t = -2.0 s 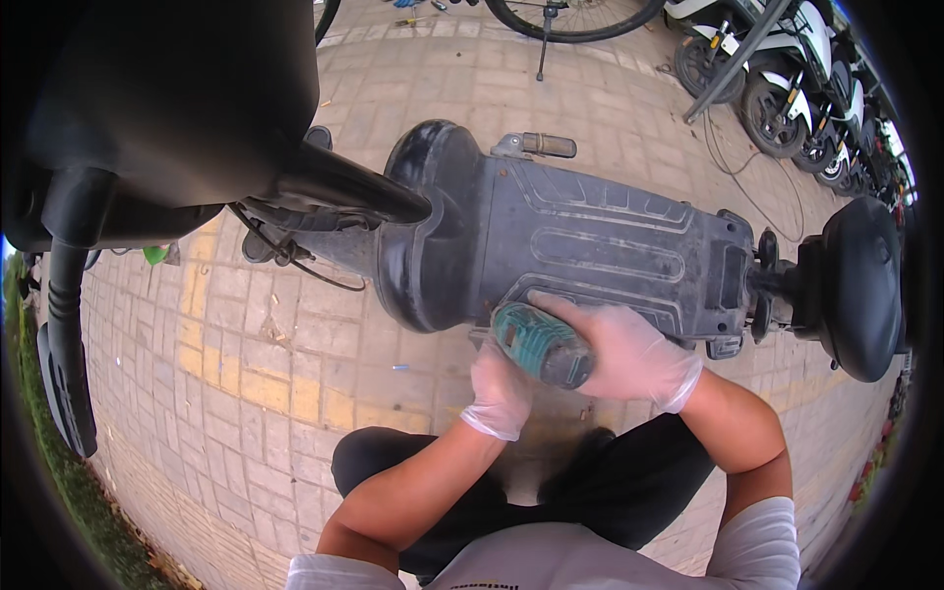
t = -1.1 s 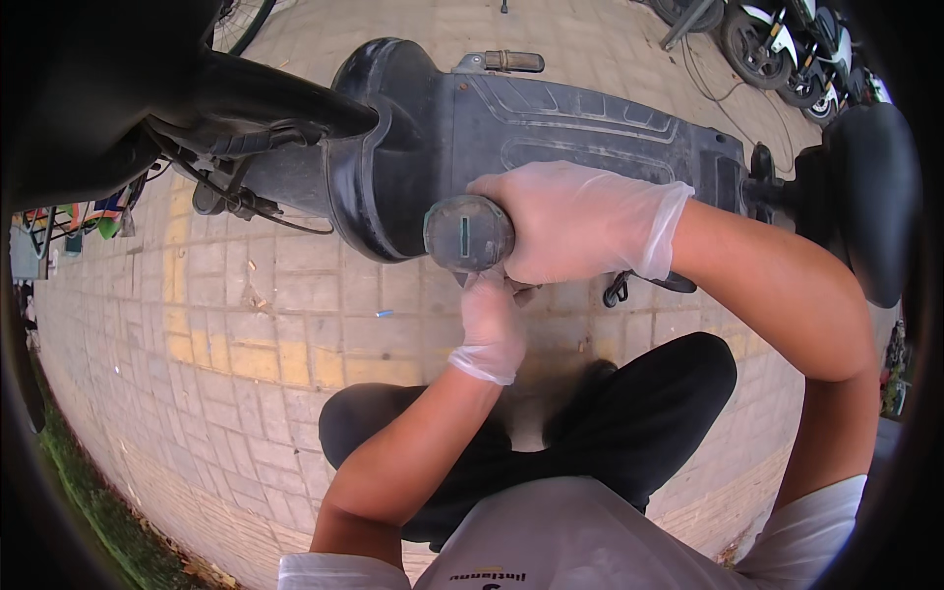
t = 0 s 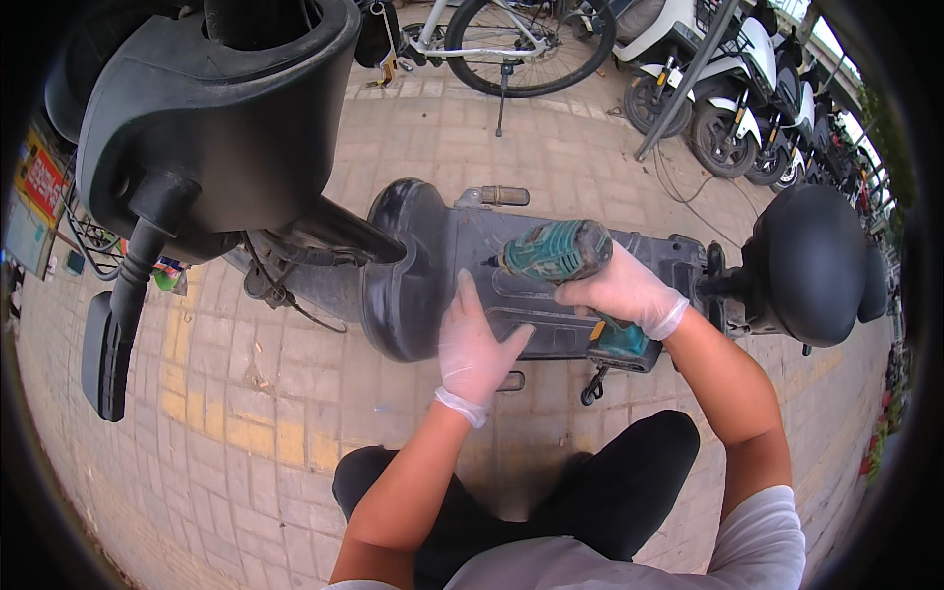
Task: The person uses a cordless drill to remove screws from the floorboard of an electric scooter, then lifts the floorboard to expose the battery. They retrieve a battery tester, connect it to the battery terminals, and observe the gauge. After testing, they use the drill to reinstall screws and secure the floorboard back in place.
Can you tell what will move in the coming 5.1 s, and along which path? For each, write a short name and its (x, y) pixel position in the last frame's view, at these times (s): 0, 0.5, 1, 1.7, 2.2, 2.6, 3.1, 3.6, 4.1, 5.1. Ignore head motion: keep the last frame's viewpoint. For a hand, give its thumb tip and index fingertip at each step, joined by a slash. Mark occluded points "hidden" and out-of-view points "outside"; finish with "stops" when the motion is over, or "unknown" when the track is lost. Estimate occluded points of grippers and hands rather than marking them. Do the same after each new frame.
teal cordless drill: (561, 254) (541, 280) (544, 223) (510, 193) (476, 172) (477, 176) (710, 323) (722, 349) (712, 344) (736, 437)
left hand: (519, 327)/(467, 276) (514, 309)/(490, 270) (519, 343)/(482, 286) (522, 363)/(493, 303) (528, 360)/(494, 307) (521, 360)/(490, 308) (506, 364)/(481, 313) (494, 371)/(475, 331) (504, 369)/(490, 327) (489, 370)/(480, 330)
right hand: (559, 291)/(553, 274) (558, 327)/(541, 307) (560, 261)/(543, 229) (518, 230)/(518, 221) (508, 207)/(515, 201) (508, 213)/(513, 207) (699, 350)/(700, 326) (717, 372)/(714, 366) (716, 365)/(719, 327) (713, 384)/(712, 356)

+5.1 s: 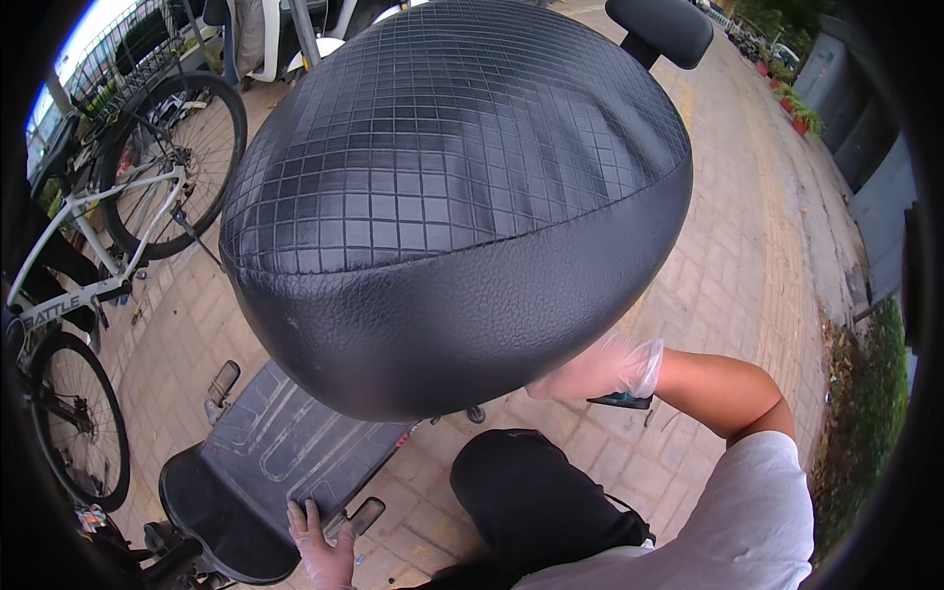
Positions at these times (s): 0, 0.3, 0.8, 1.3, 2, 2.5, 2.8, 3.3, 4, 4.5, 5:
teal cordless drill: (622, 400) (623, 388) (492, 366) (492, 343) (603, 414) (597, 398) (497, 347) (505, 342) (521, 346) (388, 280) (394, 266)
left hand: (346, 522)/(310, 502) (349, 521)/(312, 503) (349, 525)/(313, 501) (341, 537)/(308, 519) (337, 529)/(309, 519) (326, 523)/(303, 509) (327, 526)/(303, 510) (331, 529)/(305, 511) (330, 517)/(306, 503) (343, 505)/(307, 485) (344, 503)/(308, 483)
right hand: (531, 381)/(508, 340) (514, 378)/(490, 358) (526, 373)/(498, 339) (516, 380)/(510, 345) (517, 382)/(505, 356) (508, 371)/(510, 367) (521, 373)/(517, 346) (521, 376)/(513, 342) (535, 392)/(536, 358) (384, 318)/(410, 276) (363, 260)/(389, 246)

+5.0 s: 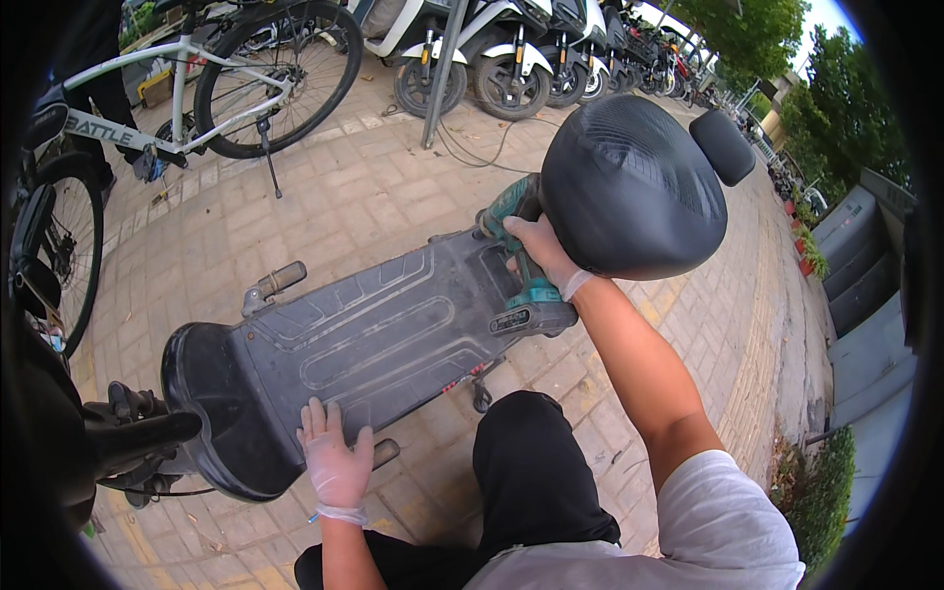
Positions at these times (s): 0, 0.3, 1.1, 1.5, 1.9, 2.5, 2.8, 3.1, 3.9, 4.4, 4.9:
left hand: (366, 435)/(332, 406) (375, 443)/(340, 417) (365, 445)/(333, 418) (367, 444)/(336, 420) (369, 447)/(337, 422) (368, 449)/(334, 423) (370, 449)/(335, 423) (370, 433)/(337, 407) (341, 322)/(314, 289) stops
right hand: (503, 221)/(512, 223) (507, 222)/(512, 228) (512, 187)/(505, 205) (515, 200)/(506, 220) (511, 202)/(508, 231) (498, 218)/(502, 226) (496, 219)/(501, 229) (504, 213)/(508, 222) (515, 251)/(512, 254) (519, 257)/(515, 259) (518, 241)/(512, 252)

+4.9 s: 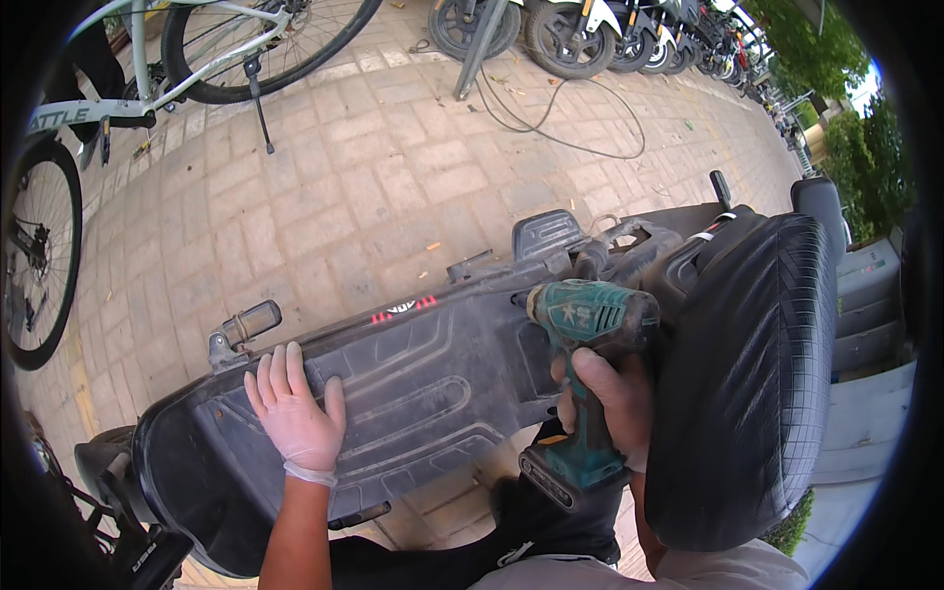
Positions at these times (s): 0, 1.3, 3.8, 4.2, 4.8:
teal cordless drill: (590, 347) (615, 444) hidden hidden hidden
dark gray scooter floorboard cover: (391, 412) (391, 412) (372, 402) (372, 413) (373, 390)
left hand: (330, 385)/(291, 346) (298, 530)/(306, 513) (292, 478)/(315, 454) (289, 486)/(311, 459) (281, 517)/(297, 489)
right hand: (579, 360)/(564, 354) (611, 464)/(639, 426) unknown

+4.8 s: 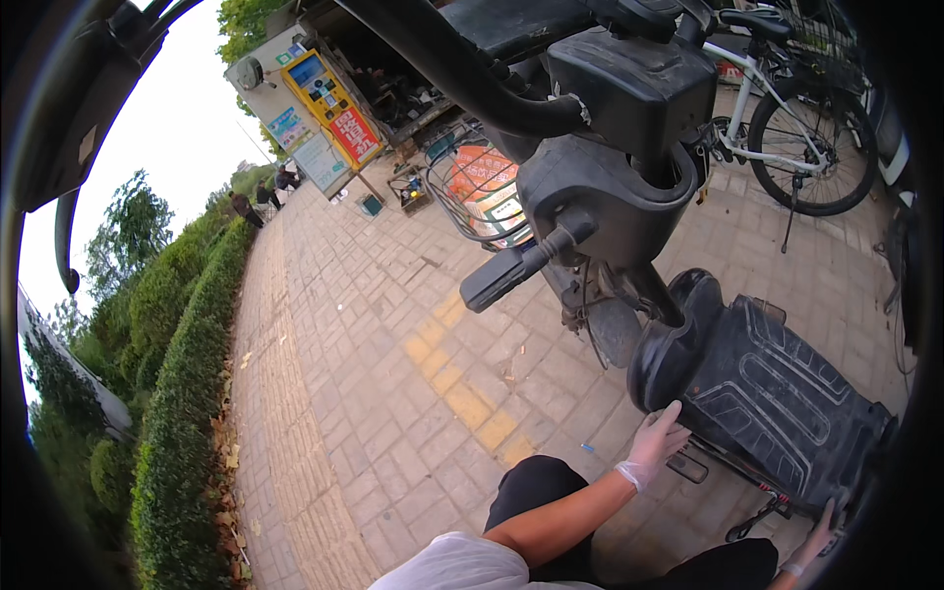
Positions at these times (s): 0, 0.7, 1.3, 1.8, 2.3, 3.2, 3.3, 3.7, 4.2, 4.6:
dark gray scooter floorboard cover: (782, 404) (797, 403) (789, 409) (786, 408) (792, 400) (797, 399) (802, 403) (794, 408) (787, 403) (789, 400)
left hand: (676, 400)/(676, 412) (681, 408)/(674, 398) (679, 395)/(671, 393) (692, 386)/(682, 382) (699, 382)/(691, 379) (705, 379)/(699, 381) (704, 375)/(698, 377) (694, 360)/(694, 373) (696, 368)/(692, 372) (708, 358)/(705, 367)
right hand: (833, 505)/(842, 497) (825, 503)/(832, 507) (834, 396)/(842, 393) (817, 366)/(817, 359) (737, 309)/(736, 302) (739, 326)/(756, 295) (764, 337)/(785, 306) (832, 510)/(837, 517) (829, 504)/(841, 499) (839, 496)/(850, 493)

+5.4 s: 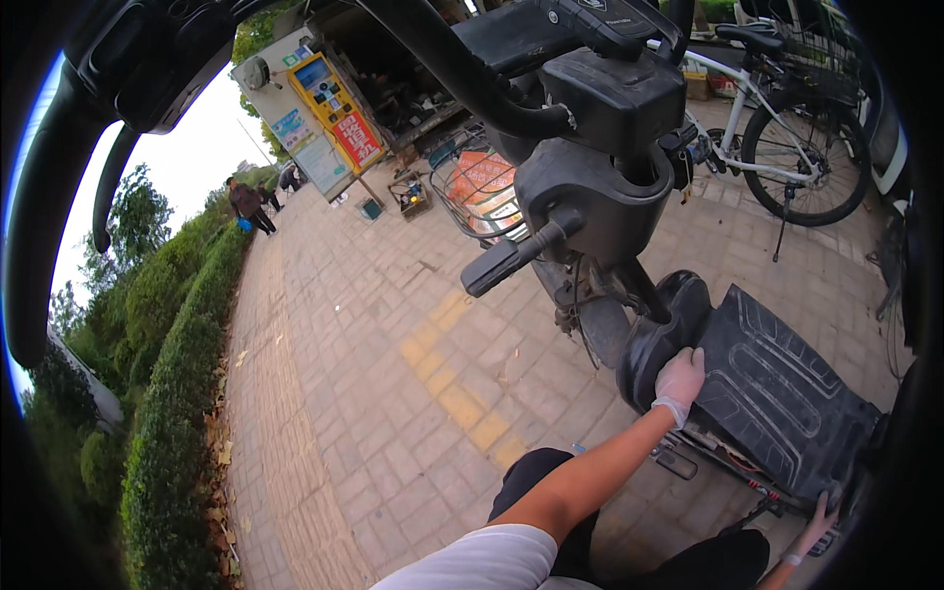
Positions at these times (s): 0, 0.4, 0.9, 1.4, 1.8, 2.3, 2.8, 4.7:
left hand: (698, 349)/(692, 359) (694, 357)/(688, 366) (703, 348)/(691, 354) (702, 352)/(692, 357) (690, 352)/(681, 365) (707, 364)/(690, 360) (714, 373)/(694, 352) (711, 377)/(692, 351)
right hand: (828, 495)/(840, 489) (827, 496)/(839, 489) (831, 488)/(840, 484) (832, 489)/(842, 485) (825, 501)/(841, 496) (865, 385)/(874, 394) (873, 385)/(878, 391) unknown

